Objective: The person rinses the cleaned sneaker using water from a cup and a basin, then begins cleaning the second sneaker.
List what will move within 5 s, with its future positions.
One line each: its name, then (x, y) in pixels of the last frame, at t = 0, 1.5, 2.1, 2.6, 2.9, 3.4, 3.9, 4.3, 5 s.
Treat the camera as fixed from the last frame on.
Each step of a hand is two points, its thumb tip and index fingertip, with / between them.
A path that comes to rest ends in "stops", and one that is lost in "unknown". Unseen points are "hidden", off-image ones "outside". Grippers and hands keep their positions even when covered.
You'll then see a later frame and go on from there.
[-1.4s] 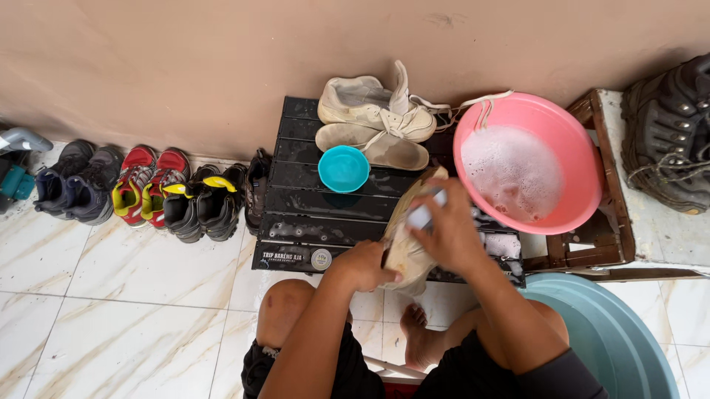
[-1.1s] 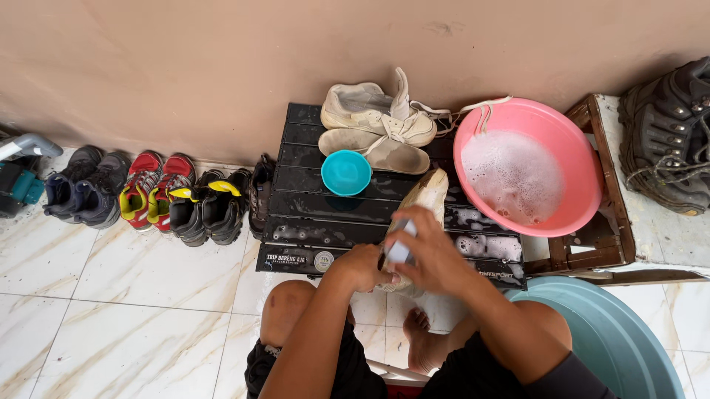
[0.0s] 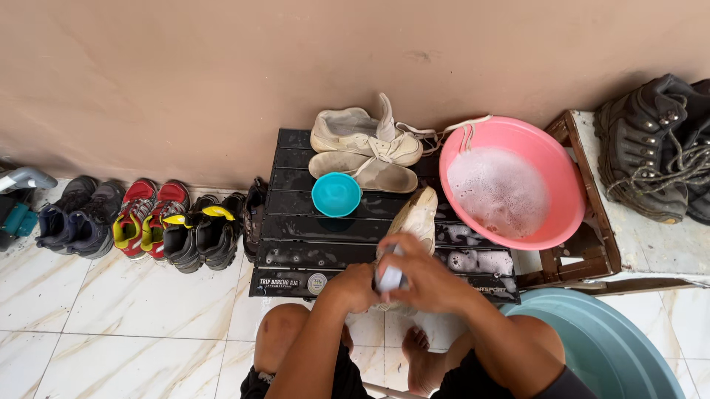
small pale blue scrub brush: (390, 272) (410, 236) (390, 266) (392, 265) (385, 272) (384, 272) (389, 270) (407, 236) (399, 244)
right hand: (382, 299)/(380, 278) (398, 252)/(399, 237) (383, 285)/(381, 272) (384, 282)/(381, 269) (377, 294)/(374, 279) (377, 295)/(375, 275) (379, 294)/(378, 275) (398, 254)/(399, 238) (394, 264)/(389, 248)

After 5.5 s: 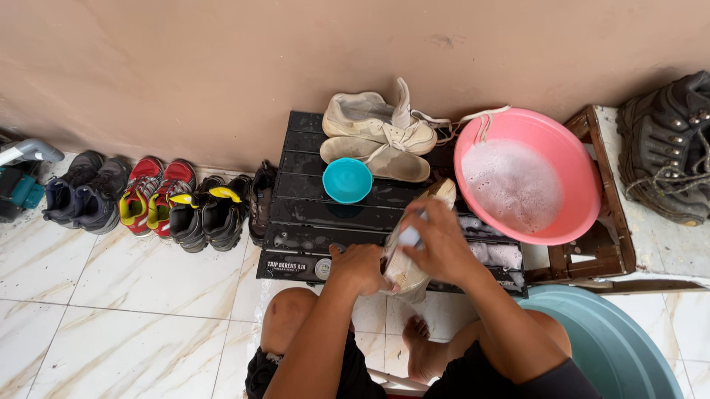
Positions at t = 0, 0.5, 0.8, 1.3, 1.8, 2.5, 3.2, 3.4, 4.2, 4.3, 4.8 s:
small pale blue scrub brush: (413, 232) (416, 229) (421, 222) (422, 223) (431, 228) (407, 269) (426, 230) (434, 219) (433, 219) (402, 265) (412, 253)
right hand: (404, 249)/(404, 235) (406, 245)/(404, 231) (412, 238)/(414, 222) (413, 239)/(415, 222) (422, 244)/(423, 227) (396, 293)/(399, 274) (410, 256)/(409, 240) (424, 233)/(428, 218) (426, 234)/(429, 219) (396, 284)/(393, 270) (404, 269)/(404, 253)

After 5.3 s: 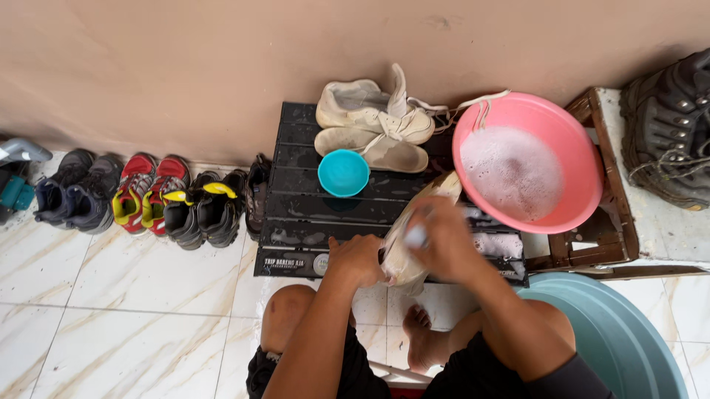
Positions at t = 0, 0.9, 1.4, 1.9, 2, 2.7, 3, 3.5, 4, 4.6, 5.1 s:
wet cream sneaker: (417, 232) (418, 228) (422, 228) (420, 228) (415, 237) (420, 233) (410, 235) (410, 237) (415, 239) (392, 226) (386, 228)
small pale blue scrub brush: (417, 232) (405, 254) (401, 257) (393, 256) (419, 214) (457, 248) (456, 234) (474, 259) (471, 252) (429, 224) (416, 224)
left hand: (387, 278)/(385, 251) (383, 280)/(381, 248) (381, 275)/(381, 246) (378, 277)/(377, 252) (386, 276)/(383, 250) (398, 275)/(385, 231) (411, 281)/(393, 261) (388, 247)/(379, 239) (406, 248)/(417, 223) (397, 261)/(377, 210) (410, 262)/(393, 207)
right hand: (410, 246)/(408, 230) (399, 270)/(397, 257) (392, 275)/(390, 260) (384, 274)/(382, 258) (412, 230)/(414, 213) (444, 236)/(448, 237) (448, 228)/(448, 223) (458, 259)/(456, 245) (458, 265)/(451, 243) (417, 238)/(421, 214) (402, 243)/(408, 207)

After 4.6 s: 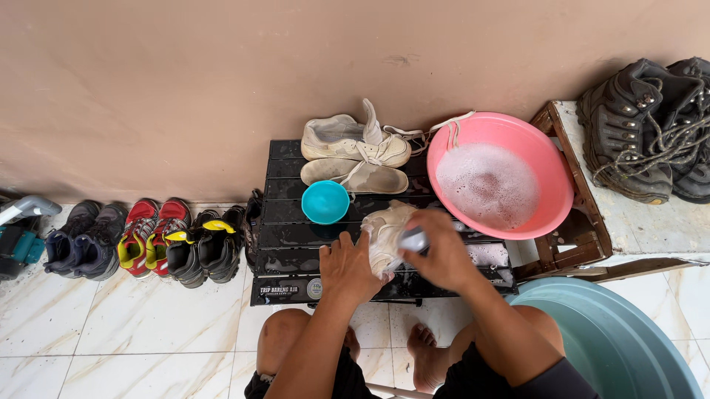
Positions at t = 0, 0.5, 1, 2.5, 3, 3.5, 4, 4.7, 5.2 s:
wet cream sneaker: (379, 246) (373, 248) (368, 264) (360, 257) (361, 258) (359, 258) (358, 255) (358, 257) (365, 255)
small pale blue scrub brush: (413, 241) (400, 242) (395, 247) (406, 220) (409, 220) (396, 236) (389, 241) (388, 229) (399, 217)
left hand: (386, 279)/(364, 231) (398, 279)/(378, 227) (387, 286)/(375, 230) (364, 287)/(373, 236) (372, 290)/(373, 238) (379, 278)/(371, 231) stops
right hand: (403, 255)/(404, 232) (389, 261)/(390, 226) (387, 272)/(383, 239) (393, 228)/(403, 201) (399, 228)/(407, 205) (385, 253)/(390, 220) (379, 258)/(376, 238) (375, 249)/(382, 215) (383, 228)/(397, 201)

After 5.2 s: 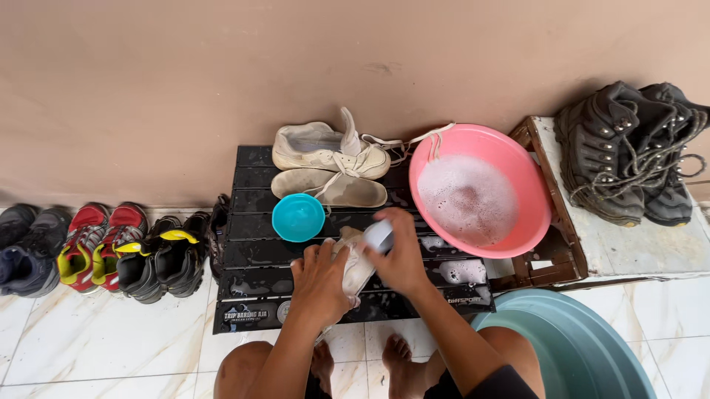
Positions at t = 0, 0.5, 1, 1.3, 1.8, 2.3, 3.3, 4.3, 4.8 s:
small pale blue scrub brush: (378, 235) (380, 230) (384, 228) (376, 237) (385, 231) (387, 227) (372, 238) (362, 267) (379, 238)
right hand: (361, 246)/(376, 218) (363, 237)/(381, 211) (369, 233)/(386, 209) (362, 245)/(374, 214) (367, 239)/(387, 212) (371, 230)/(385, 210) (361, 249)/(368, 220) (348, 289)/(349, 246) (369, 247)/(375, 221)

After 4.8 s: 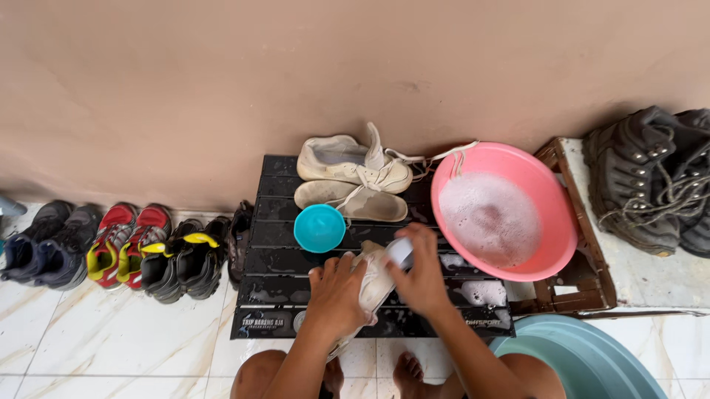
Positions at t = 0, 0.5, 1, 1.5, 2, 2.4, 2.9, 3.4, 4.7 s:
small pale blue scrub brush: (398, 253) (404, 245) (406, 243) (408, 243) (409, 247) (403, 255) (410, 248) stops
right hand: (388, 261)/(395, 235) (387, 251)/(406, 228) (390, 246)/(409, 225) (393, 243)/(410, 223) (395, 252)/(410, 223) (392, 265)/(401, 233) (396, 248)/(412, 228) stops

